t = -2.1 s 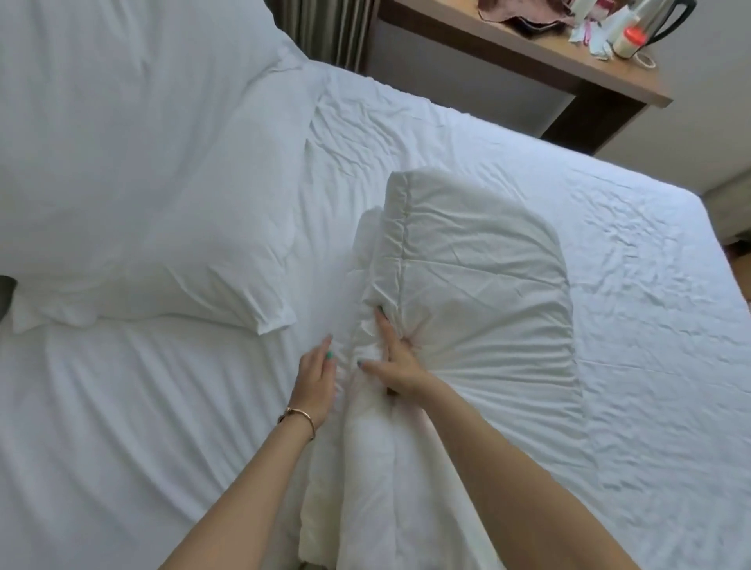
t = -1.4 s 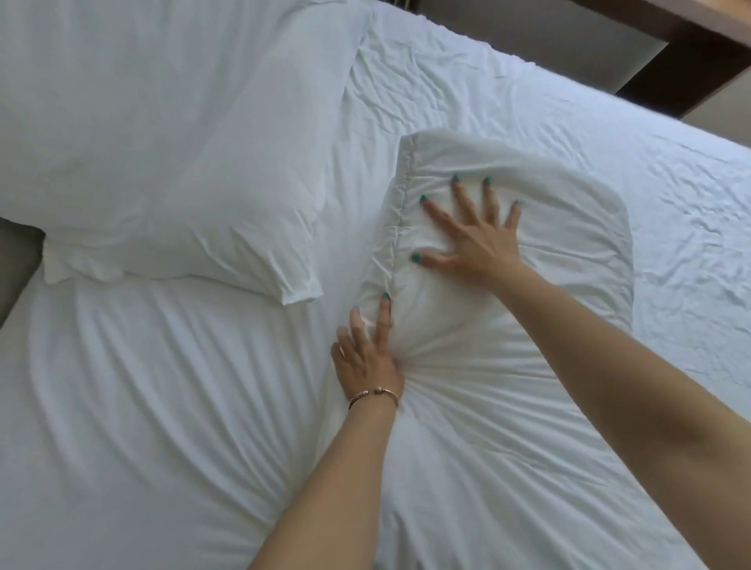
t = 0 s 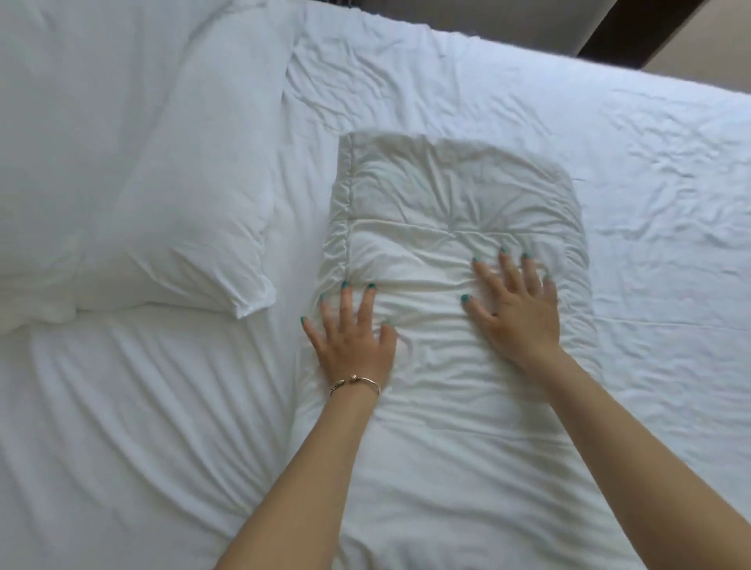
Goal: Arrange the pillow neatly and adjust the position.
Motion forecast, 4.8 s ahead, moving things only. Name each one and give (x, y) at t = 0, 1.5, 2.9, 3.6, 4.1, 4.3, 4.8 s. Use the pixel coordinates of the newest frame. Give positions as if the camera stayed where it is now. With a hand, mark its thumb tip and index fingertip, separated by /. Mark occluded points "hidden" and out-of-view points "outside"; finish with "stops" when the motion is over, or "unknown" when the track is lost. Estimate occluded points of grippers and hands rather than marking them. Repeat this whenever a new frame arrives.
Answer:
folded white quilt: (452, 364) (467, 371) (506, 379) (485, 365) (452, 350) (434, 347) (436, 354)
left hand: (383, 327)/(367, 295) (431, 344)/(395, 299) (474, 494)/(442, 452) (421, 351)/(353, 287) (390, 330)/(323, 270) (374, 336)/(322, 277) (384, 337)/(326, 275)
right hand: (468, 296)/(480, 261) (507, 347)/(538, 312) (523, 524)/(505, 468) (547, 347)/(606, 301) (514, 339)/(599, 307) (502, 334)/(587, 299) (512, 348)/(612, 303)

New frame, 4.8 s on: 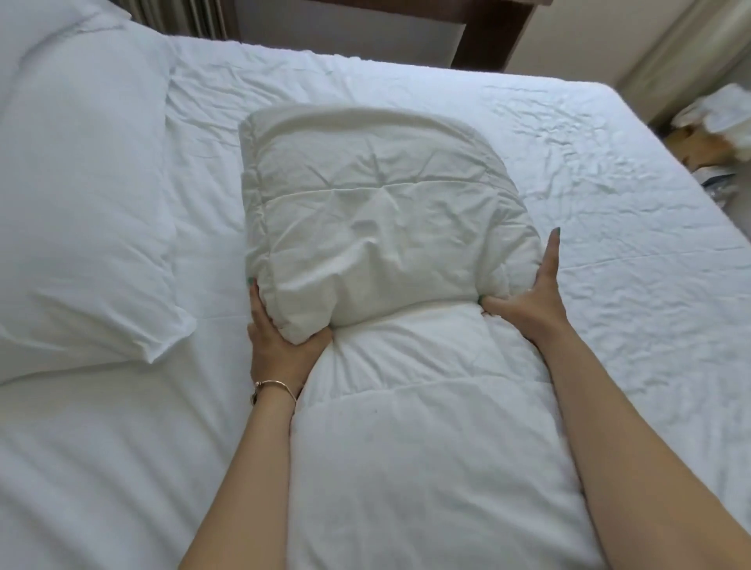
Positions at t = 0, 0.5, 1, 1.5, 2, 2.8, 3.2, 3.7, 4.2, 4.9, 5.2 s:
folded white quilt: (405, 329) outside hidden hidden hidden outside outside outside outside outside outside
white pillow: (29, 29) (29, 29) (29, 29) (29, 29) (29, 29) (29, 29) (29, 29) (29, 29) (29, 29) (29, 29) outside

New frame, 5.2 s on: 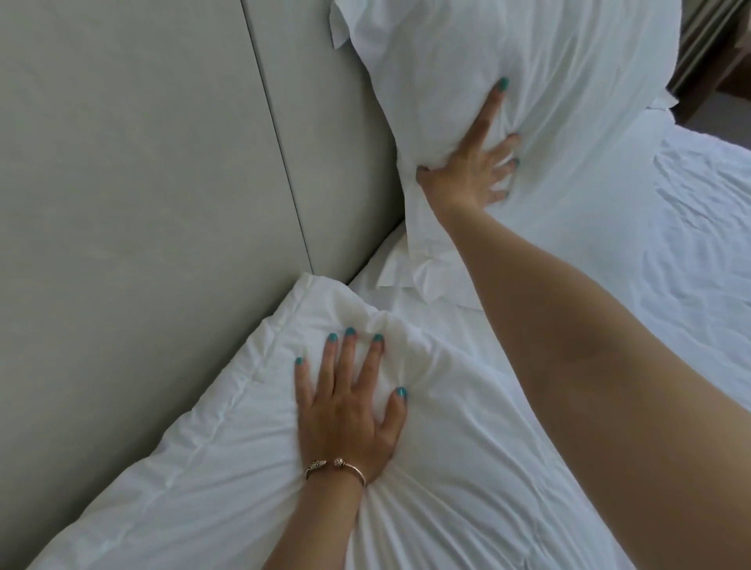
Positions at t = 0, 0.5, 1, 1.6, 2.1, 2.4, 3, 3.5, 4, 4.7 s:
white pillow: (516, 88) (645, 7) hidden hidden hidden hidden hidden hidden outside outside
left hand: (396, 390)/(375, 339) (396, 384)/(375, 342) (212, 315)/(328, 265) unknown
right hand: (421, 173)/(502, 96) (501, 182)/(508, 123) outside unknown

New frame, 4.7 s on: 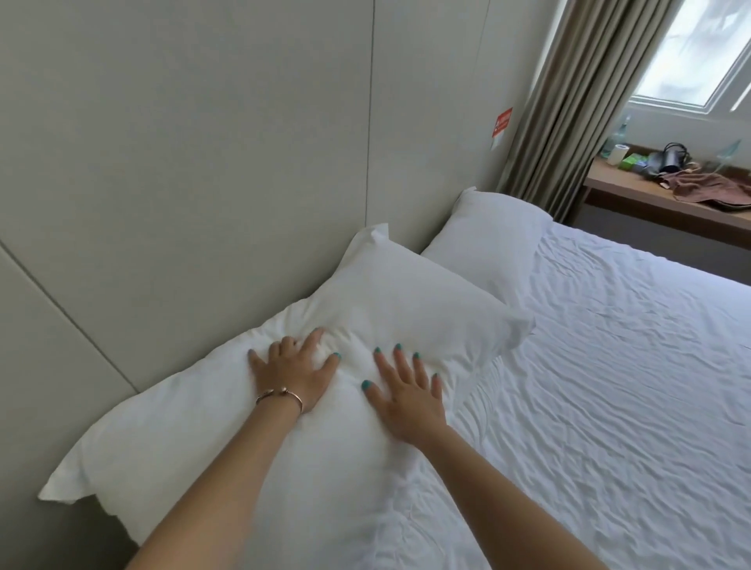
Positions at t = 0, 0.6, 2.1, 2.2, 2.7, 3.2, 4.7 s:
white pillow: (305, 400) (348, 370) (390, 321) stops
white pillow: (490, 241) (490, 241) (488, 234) (493, 229) (638, 340) outside outside
left hand: (334, 355)/(318, 332) (388, 289)/(364, 278) (466, 267)/(467, 249) (465, 265)/(474, 242) (623, 371)/(617, 330) outside/(723, 560) outside
right hand: (367, 382)/(379, 347) (396, 326)/(404, 305) (486, 279)/(504, 265) (503, 267)/(518, 249) (664, 386)/(664, 337) outside outside

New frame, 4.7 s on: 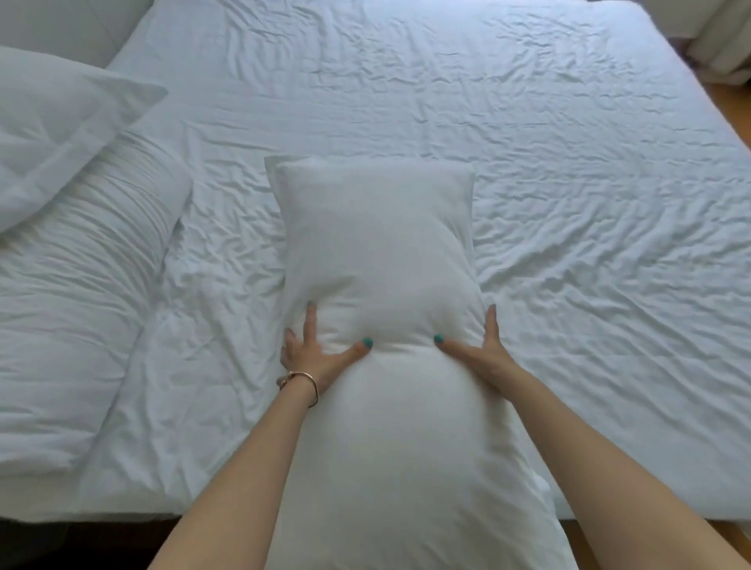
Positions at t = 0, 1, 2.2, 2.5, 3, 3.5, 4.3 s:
white pillow: (399, 364) (62, 43) outside outside outside outside outside
left hand: (370, 339)/(309, 303) outside outside outside outside outside outside
right hand: (437, 338)/(491, 304) outside outside outside outside outside outside

